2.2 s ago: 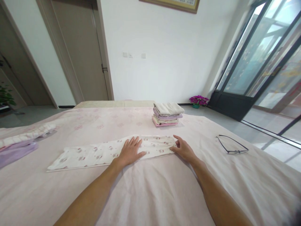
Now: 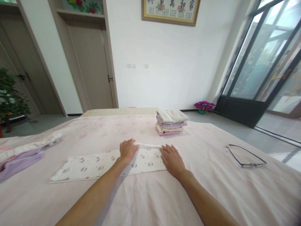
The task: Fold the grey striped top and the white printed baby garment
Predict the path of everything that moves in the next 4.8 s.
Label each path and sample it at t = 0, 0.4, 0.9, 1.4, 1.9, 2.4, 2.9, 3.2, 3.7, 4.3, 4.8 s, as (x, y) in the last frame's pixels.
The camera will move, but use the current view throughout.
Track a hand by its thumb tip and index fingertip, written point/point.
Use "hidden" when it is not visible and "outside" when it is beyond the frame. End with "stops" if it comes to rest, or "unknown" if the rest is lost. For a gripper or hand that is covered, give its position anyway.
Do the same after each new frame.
left hand: (137, 145)/(135, 142) (142, 149)/(138, 152) (141, 148)/(141, 150) (140, 143)/(141, 144) (142, 146)/(142, 140) (115, 172)/(120, 157) (53, 172)/(61, 168) (48, 179)/(51, 177) (48, 180)/(53, 178) (47, 180)/(49, 181) (46, 178)/(47, 181)
right hand: (163, 155)/(160, 150) (163, 155)/(159, 150) (163, 155)/(159, 150) (162, 156)/(160, 149) (162, 157)/(162, 147) (161, 158)/(161, 147) (162, 157)/(159, 149) (160, 156)/(157, 151) (100, 175)/(100, 178) (100, 173)/(101, 175) (96, 176)/(99, 180)

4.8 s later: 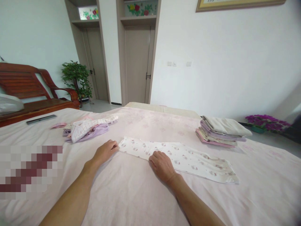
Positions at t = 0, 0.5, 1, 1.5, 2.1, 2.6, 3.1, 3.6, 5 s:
left hand: (118, 147)/(117, 149) (137, 150)/(138, 143) (136, 150)/(137, 143) (136, 150)/(137, 143) (136, 150)/(137, 143) (136, 150)/(137, 143) (135, 150)/(137, 143) (135, 150)/(136, 143) (137, 149)/(134, 149)
right hand: (151, 160)/(152, 163) (160, 158)/(156, 156) (176, 166)/(175, 169) (178, 165)/(176, 169) (178, 169)/(177, 171) (179, 174)/(170, 171) (202, 178)/(189, 173) (224, 178)/(215, 176) (155, 156)/(152, 150)

